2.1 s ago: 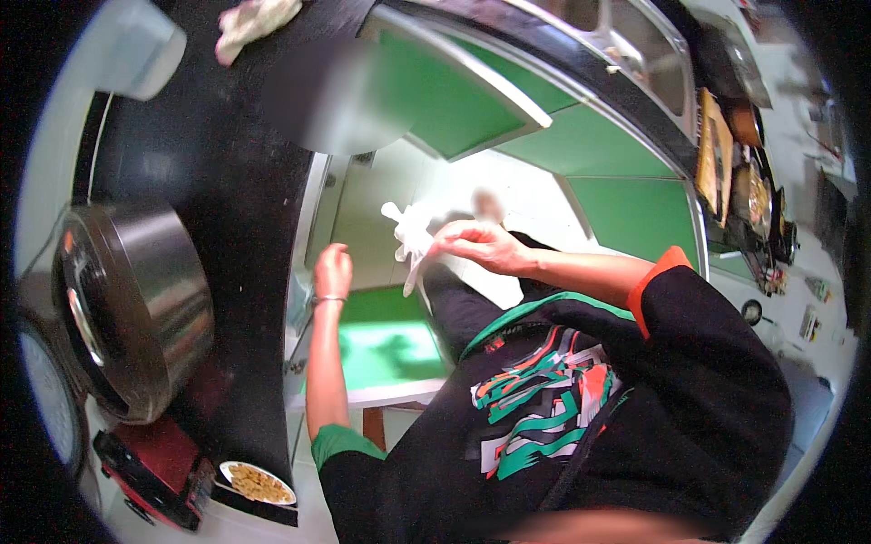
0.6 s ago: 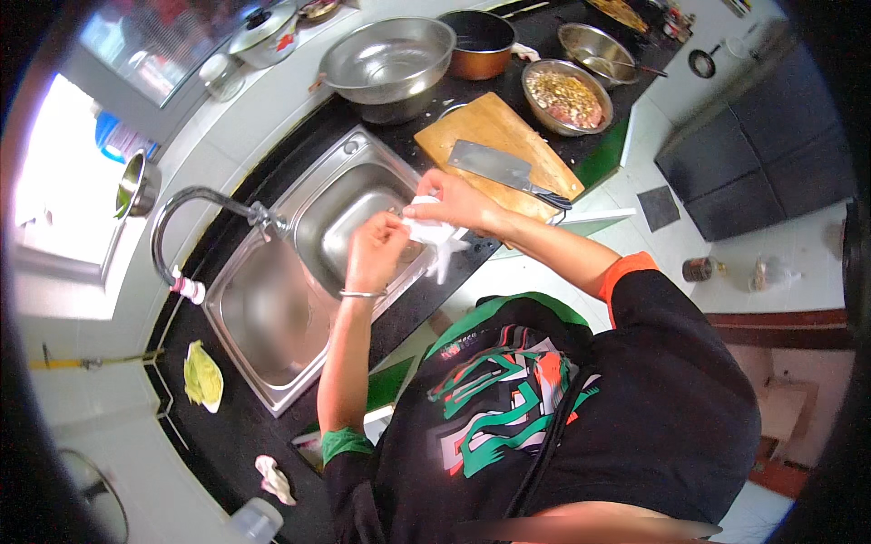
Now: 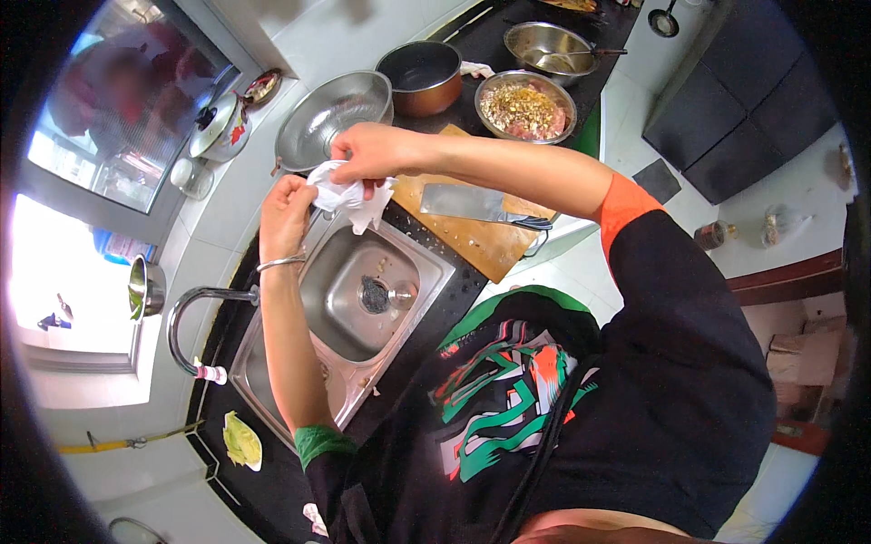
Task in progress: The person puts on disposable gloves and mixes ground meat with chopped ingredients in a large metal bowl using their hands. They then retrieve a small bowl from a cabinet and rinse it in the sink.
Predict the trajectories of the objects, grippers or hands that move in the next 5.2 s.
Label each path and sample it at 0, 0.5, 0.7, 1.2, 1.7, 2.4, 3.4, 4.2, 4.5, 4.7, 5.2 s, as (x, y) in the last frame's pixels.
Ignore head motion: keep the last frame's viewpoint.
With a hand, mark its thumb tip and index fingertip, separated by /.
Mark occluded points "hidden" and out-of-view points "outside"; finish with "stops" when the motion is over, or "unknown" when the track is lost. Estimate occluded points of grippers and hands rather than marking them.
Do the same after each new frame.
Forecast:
white disposable glove: (348, 194) (368, 201) (383, 211) (463, 208) (452, 216) (469, 248) (464, 199) (433, 199) (421, 208) (428, 191) (440, 186)
left hand: (313, 188)/(310, 190) (339, 177)/(334, 176) (357, 181)/(351, 187) (459, 202)/(453, 198) (447, 168)/(441, 167) (470, 251)/(467, 253) (467, 239)/(456, 240) (461, 246)/(456, 249) (451, 242)/(445, 242) (449, 233)/(442, 241) (476, 245)/(471, 248)
right hand: (336, 184)/(346, 178) (346, 179)/(358, 172) (358, 171)/(362, 164) (475, 232)/(480, 233) (470, 216)/(473, 211) (471, 262)/(461, 274) (459, 215)/(452, 203) (436, 193)/(429, 187) (422, 197)/(413, 215) (431, 176)/(414, 193) (429, 165)/(424, 173)

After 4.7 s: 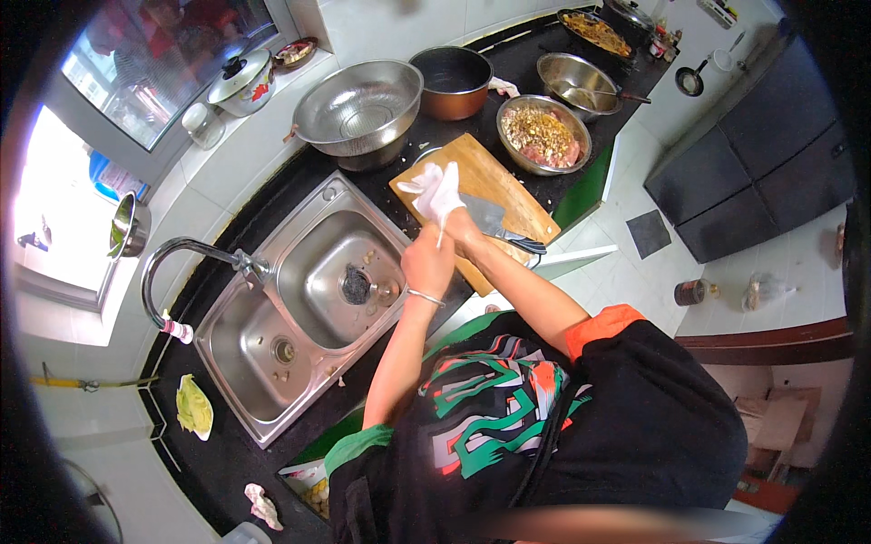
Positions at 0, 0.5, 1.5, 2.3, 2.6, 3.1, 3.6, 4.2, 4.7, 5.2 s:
white disposable glove: (437, 192) (450, 189) (440, 192) (435, 180) (447, 170) (441, 172) (433, 199) (446, 173) (441, 172) (453, 191)
left hand: (450, 236)/(441, 243) (474, 253)/(468, 255) (435, 234)/(432, 233) (460, 238)/(456, 229) (454, 229)/(449, 213) (466, 240)/(458, 226) (378, 190)/(385, 195) (460, 238)/(459, 229) (432, 218)/(419, 215) (466, 243)/(460, 239)
right hand: (442, 178)/(421, 191) (443, 167)/(436, 174) (424, 181)/(422, 181) (435, 156)/(414, 148) (439, 153)/(416, 145) (401, 162)/(393, 144) (398, 205)/(386, 196) (446, 142)/(426, 125) (444, 143)/(425, 134) (459, 156)/(426, 155)

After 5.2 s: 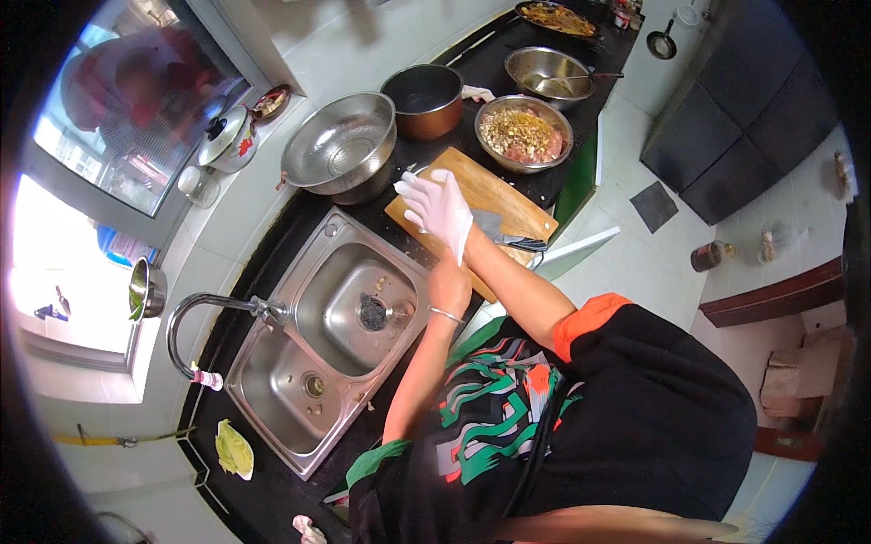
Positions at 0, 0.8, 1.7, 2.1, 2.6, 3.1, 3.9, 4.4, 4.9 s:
white disposable glove: (440, 209) (432, 198) (470, 219) (532, 182) (565, 167) (552, 128) (529, 137) stops
left hand: (462, 257)/(456, 253) (450, 250)/(449, 254) (518, 289)/(514, 288) (549, 249)/(540, 236) (603, 196)/(600, 195) (571, 198)/(570, 198) (518, 185)/(509, 188) (514, 178)/(508, 179) (513, 178)/(509, 180)
right hand: (439, 174)/(408, 179) (403, 175)/(402, 166) (473, 173)/(438, 169) (497, 185)/(509, 139) (537, 160)/(529, 158) (546, 152)/(514, 116) (522, 152)/(504, 140) (518, 149)/(499, 130) (518, 138)/(502, 134)

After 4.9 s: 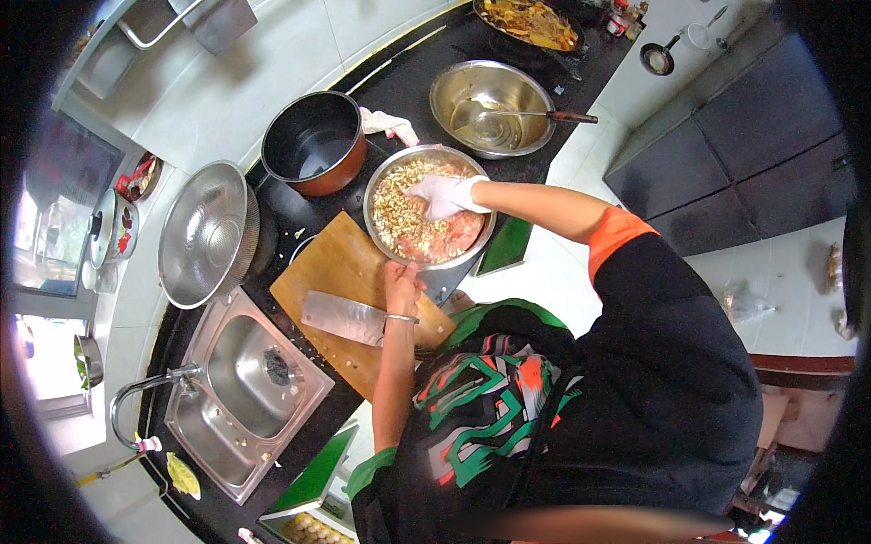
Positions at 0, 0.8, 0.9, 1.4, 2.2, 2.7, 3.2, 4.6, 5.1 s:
white disposable glove: (450, 194) (463, 207) (466, 207) (435, 212) (444, 204) (456, 210) (401, 187) (439, 209) (450, 165)
left hand: (415, 261)/(409, 262) (415, 262)/(409, 265) (416, 263)/(410, 266) (414, 260)/(410, 263) (416, 261)/(409, 266) (422, 274)/(415, 278) (409, 266)/(411, 266) (408, 264)/(412, 270) (384, 252)/(392, 250)
right hand: (432, 203)/(413, 194) (456, 228)/(437, 214) (450, 224)/(434, 210) (419, 242)/(423, 213) (434, 217)/(424, 204) (443, 232)/(422, 214) (383, 216)/(368, 202) (424, 221)/(427, 214) (421, 180)/(423, 172)

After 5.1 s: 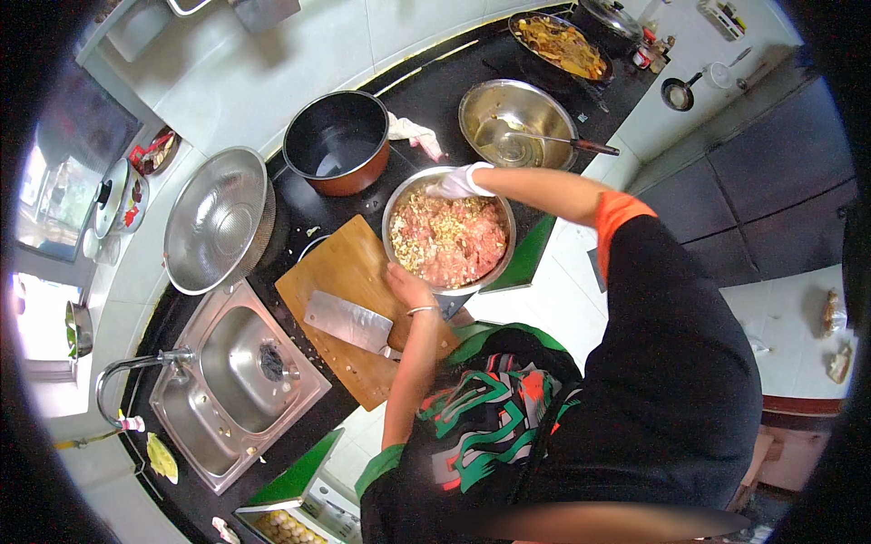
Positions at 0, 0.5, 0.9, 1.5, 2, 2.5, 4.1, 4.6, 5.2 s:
white disposable glove: (460, 182) (457, 205) (460, 220) (451, 185) (471, 213) (455, 223) (465, 224) (446, 194) (457, 228)
right hand: (431, 195)/(433, 187) (429, 230)/(435, 214) (451, 234)/(441, 222) (419, 204)/(421, 197) (449, 248)/(443, 227) (441, 229)/(430, 222) (449, 233)/(436, 225) (414, 206)/(414, 202) (446, 242)/(443, 230)

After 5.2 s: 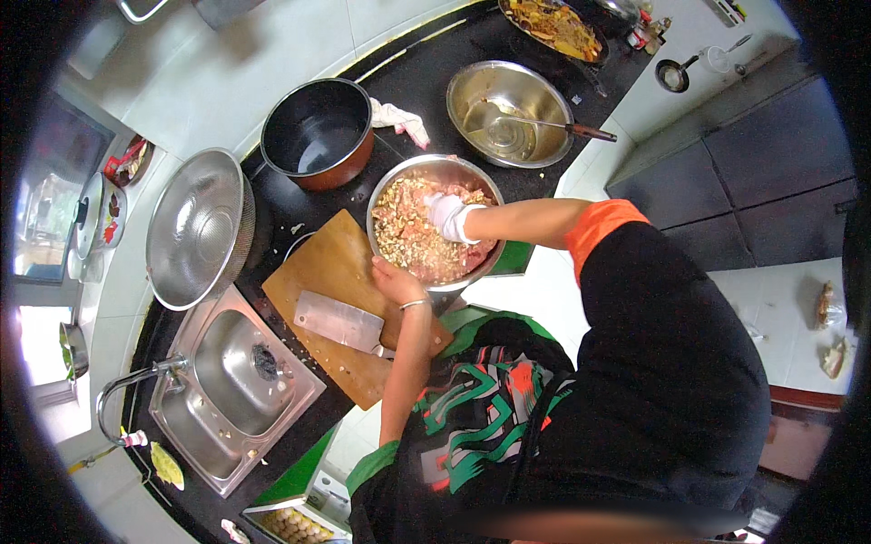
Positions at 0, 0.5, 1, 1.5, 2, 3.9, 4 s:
white disposable glove: (450, 216) (411, 176) (462, 205) (435, 192) (434, 211) (427, 208) (423, 231)
right hand: (439, 231)/(436, 218) (395, 201)/(399, 196) (437, 233)/(426, 222) (424, 230)/(403, 224) (432, 238)/(420, 226) (419, 238)/(407, 233) (417, 244)/(405, 239)

